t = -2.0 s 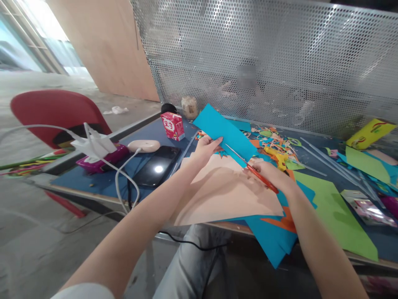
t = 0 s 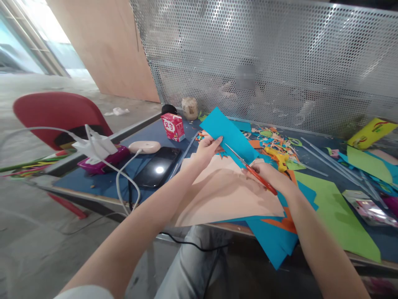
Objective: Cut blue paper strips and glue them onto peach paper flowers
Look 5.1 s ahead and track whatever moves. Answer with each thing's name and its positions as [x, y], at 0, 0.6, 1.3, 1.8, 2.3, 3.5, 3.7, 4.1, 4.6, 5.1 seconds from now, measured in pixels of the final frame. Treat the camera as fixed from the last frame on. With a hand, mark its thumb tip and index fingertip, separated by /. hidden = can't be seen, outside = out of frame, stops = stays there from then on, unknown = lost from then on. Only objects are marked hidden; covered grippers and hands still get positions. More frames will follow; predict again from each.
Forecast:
blue paper sheet: [229, 136] [229, 136] [230, 138] [230, 139] [232, 138] [235, 139] stops

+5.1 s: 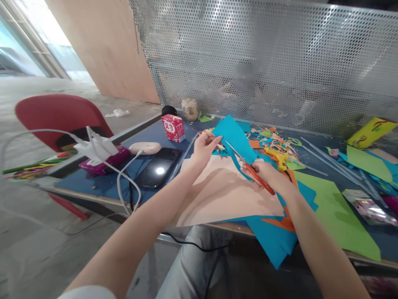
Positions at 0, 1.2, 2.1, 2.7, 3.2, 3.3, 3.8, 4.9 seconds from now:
left hand: [223, 137]/[216, 140] [227, 139]/[222, 146] [228, 141]/[223, 147] [228, 142]/[224, 148] [226, 140]/[223, 147] [226, 140]/[223, 147] [229, 141]/[226, 147] [230, 141]/[226, 149]

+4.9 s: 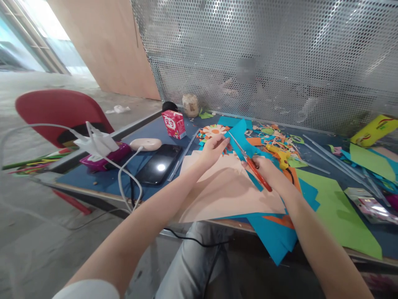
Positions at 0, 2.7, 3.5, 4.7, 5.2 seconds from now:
scissors with orange and yellow handles: [251, 162] hidden [263, 151] [252, 157] [268, 147]
blue paper sheet: [243, 140] [236, 161] stops
narrow blue paper strip: hidden [245, 168] [225, 138] [237, 158] [244, 162]
left hand: [232, 138]/[228, 145] [228, 140]/[226, 145] [233, 140]/[229, 129] [242, 150]/[228, 143] [247, 166]/[249, 151]

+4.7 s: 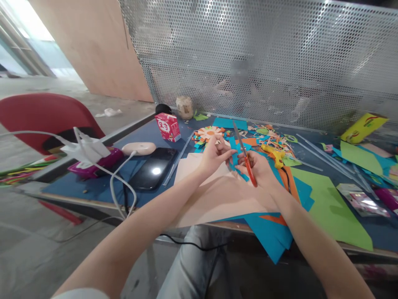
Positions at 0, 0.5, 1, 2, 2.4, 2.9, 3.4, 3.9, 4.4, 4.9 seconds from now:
scissors with orange and yellow handles: [246, 158] [261, 147] [263, 148] [249, 164] [250, 159] [252, 157] [254, 156] [256, 152] [252, 158] [253, 161]
narrow blue paper strip: [232, 159] [239, 163] [226, 143] [223, 141] [223, 145] [224, 144] [226, 142] [228, 145] [220, 147] [224, 144]
left hand: [237, 151]/[222, 145] [242, 167]/[244, 152] [232, 148]/[231, 147] [232, 149]/[231, 146] [230, 146]/[227, 151] [229, 146]/[226, 152] [231, 148]/[226, 154] [232, 150]/[231, 151] [224, 140]/[227, 133] [229, 147]/[231, 138]
right hand: [234, 165]/[240, 159] [240, 160]/[245, 154] [251, 152]/[250, 161] [244, 164]/[240, 180] [249, 158]/[242, 176] [253, 156]/[242, 176] [253, 154]/[245, 175] [256, 148]/[248, 168] [251, 158]/[250, 175] [247, 166]/[254, 177]

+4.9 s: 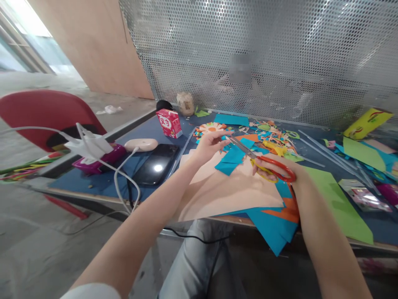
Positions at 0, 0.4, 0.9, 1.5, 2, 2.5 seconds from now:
scissors with orange and yellow handles: [255, 157] [258, 165] [256, 163] [256, 161] [255, 161] [272, 157]
narrow blue paper strip: [226, 140] [226, 151] [228, 150] [229, 149] [229, 149] [229, 159]
left hand: [231, 143]/[233, 134] [234, 157]/[236, 156] [233, 156]/[233, 157] [234, 158]/[237, 157] [234, 159]/[236, 159] [235, 170]/[242, 152]
right hand: [250, 162]/[256, 173] [257, 168]/[259, 184] [257, 162]/[259, 184] [256, 161]/[258, 183] [255, 157]/[258, 181] [263, 153]/[273, 158]

